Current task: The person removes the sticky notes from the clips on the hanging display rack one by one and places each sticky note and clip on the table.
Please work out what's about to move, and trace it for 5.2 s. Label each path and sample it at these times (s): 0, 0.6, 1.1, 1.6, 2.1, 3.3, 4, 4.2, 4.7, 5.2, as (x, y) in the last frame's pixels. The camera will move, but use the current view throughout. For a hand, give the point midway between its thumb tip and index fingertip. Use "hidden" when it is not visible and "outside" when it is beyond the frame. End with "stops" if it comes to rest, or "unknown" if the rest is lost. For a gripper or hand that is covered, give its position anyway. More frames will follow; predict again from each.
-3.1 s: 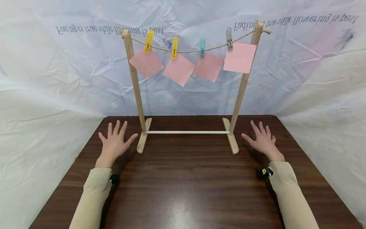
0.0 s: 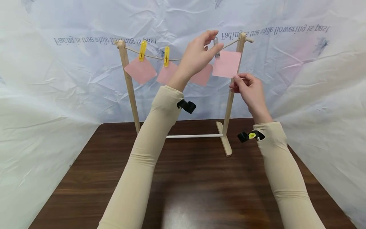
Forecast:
gray clothespin: (217, 48) (217, 48) (218, 50) (218, 51) (218, 46) (191, 24) (123, 22) (98, 35) (89, 75) (101, 104)
pink sticky note: (226, 64) (227, 65) (227, 66) (227, 65) (229, 68) (242, 66) (249, 72) (251, 89) (252, 102) (252, 113)
left hand: (223, 36) (220, 33) (221, 38) (221, 38) (221, 35) (190, 14) (118, 8) (91, 20) (88, 68) (99, 100)
right hand: (236, 75) (236, 75) (236, 76) (236, 76) (238, 79) (250, 77) (261, 80) (262, 83) (258, 91) (259, 105)

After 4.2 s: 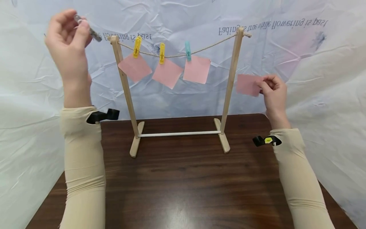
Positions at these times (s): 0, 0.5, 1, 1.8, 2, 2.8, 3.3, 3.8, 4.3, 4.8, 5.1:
gray clothespin: (90, 30) (81, 73) (96, 103) (115, 125) (117, 130) (122, 139) (124, 139) (123, 139) stops
pink sticky note: (249, 85) (249, 98) (250, 108) (244, 127) (242, 129) (235, 130) (231, 129) stops
left hand: (81, 14) (80, 66) (94, 99) (112, 124) (115, 129) (120, 138) (121, 139) (121, 139) (120, 138) (118, 140) (117, 139)
right hand: (261, 80) (257, 87) (258, 101) (248, 120) (246, 123) (238, 127) (233, 126) (231, 124) (231, 124) (240, 125) (242, 125)

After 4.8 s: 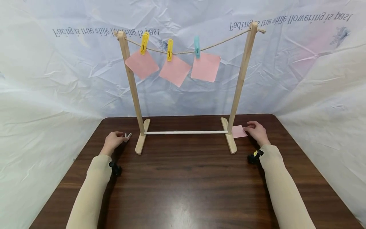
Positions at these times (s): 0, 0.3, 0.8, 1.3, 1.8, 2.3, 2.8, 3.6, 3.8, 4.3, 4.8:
left hand: (124, 136) (124, 136) (117, 114) (122, 100) (138, 81) (157, 67) (174, 54) (198, 37) (201, 32) (202, 31) (201, 35)
right hand: (249, 126) (250, 126) (257, 106) (257, 97) (241, 84) (227, 80) (218, 77) (213, 76) stops

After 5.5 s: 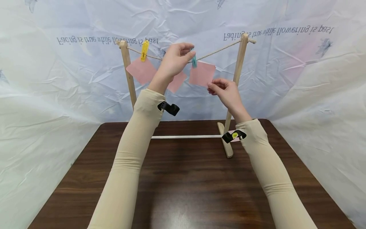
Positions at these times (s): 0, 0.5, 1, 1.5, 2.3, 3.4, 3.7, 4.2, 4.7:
teal clothespin: (194, 59) (194, 56) (193, 50) (193, 47) (164, 35) (93, 49) (90, 59) (92, 79) (93, 103)
pink sticky note: (202, 74) (203, 74) (203, 76) (204, 77) (218, 77) (245, 80) (251, 81) (257, 87) (258, 100)
left hand: (197, 47) (196, 45) (195, 37) (193, 35) (161, 20) (85, 34) (87, 47) (90, 72) (91, 96)
right hand: (209, 83) (210, 83) (210, 83) (211, 84) (225, 84) (253, 87) (260, 90) (266, 96) (268, 107)

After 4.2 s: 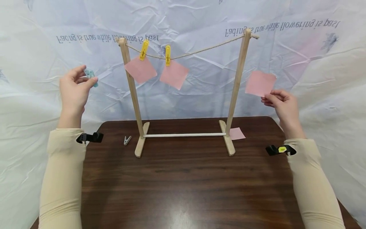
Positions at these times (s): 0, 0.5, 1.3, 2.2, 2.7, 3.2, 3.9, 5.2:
teal clothespin: (91, 78) (93, 102) (101, 123) (111, 136) (114, 138) (116, 139) (119, 138) (120, 138)
pink sticky note: (260, 84) (260, 98) (255, 113) (253, 133) (248, 139) (244, 140) (242, 141) (242, 145)
left hand: (89, 71) (91, 95) (100, 121) (109, 135) (112, 138) (114, 138) (117, 137) (119, 137)
right hand: (269, 93) (271, 105) (267, 119) (267, 135) (262, 140) (257, 142) (255, 142) (254, 149)

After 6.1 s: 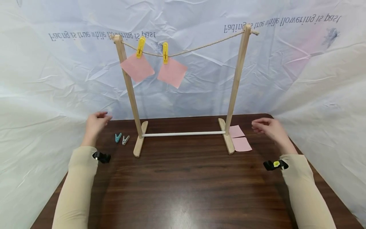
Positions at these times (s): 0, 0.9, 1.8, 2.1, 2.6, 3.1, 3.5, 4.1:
left hand: (108, 114) (116, 83) (149, 58) (158, 48) (166, 37) (170, 41) stops
right hand: (255, 123) (229, 94) (184, 84) (179, 86) (177, 87) stops

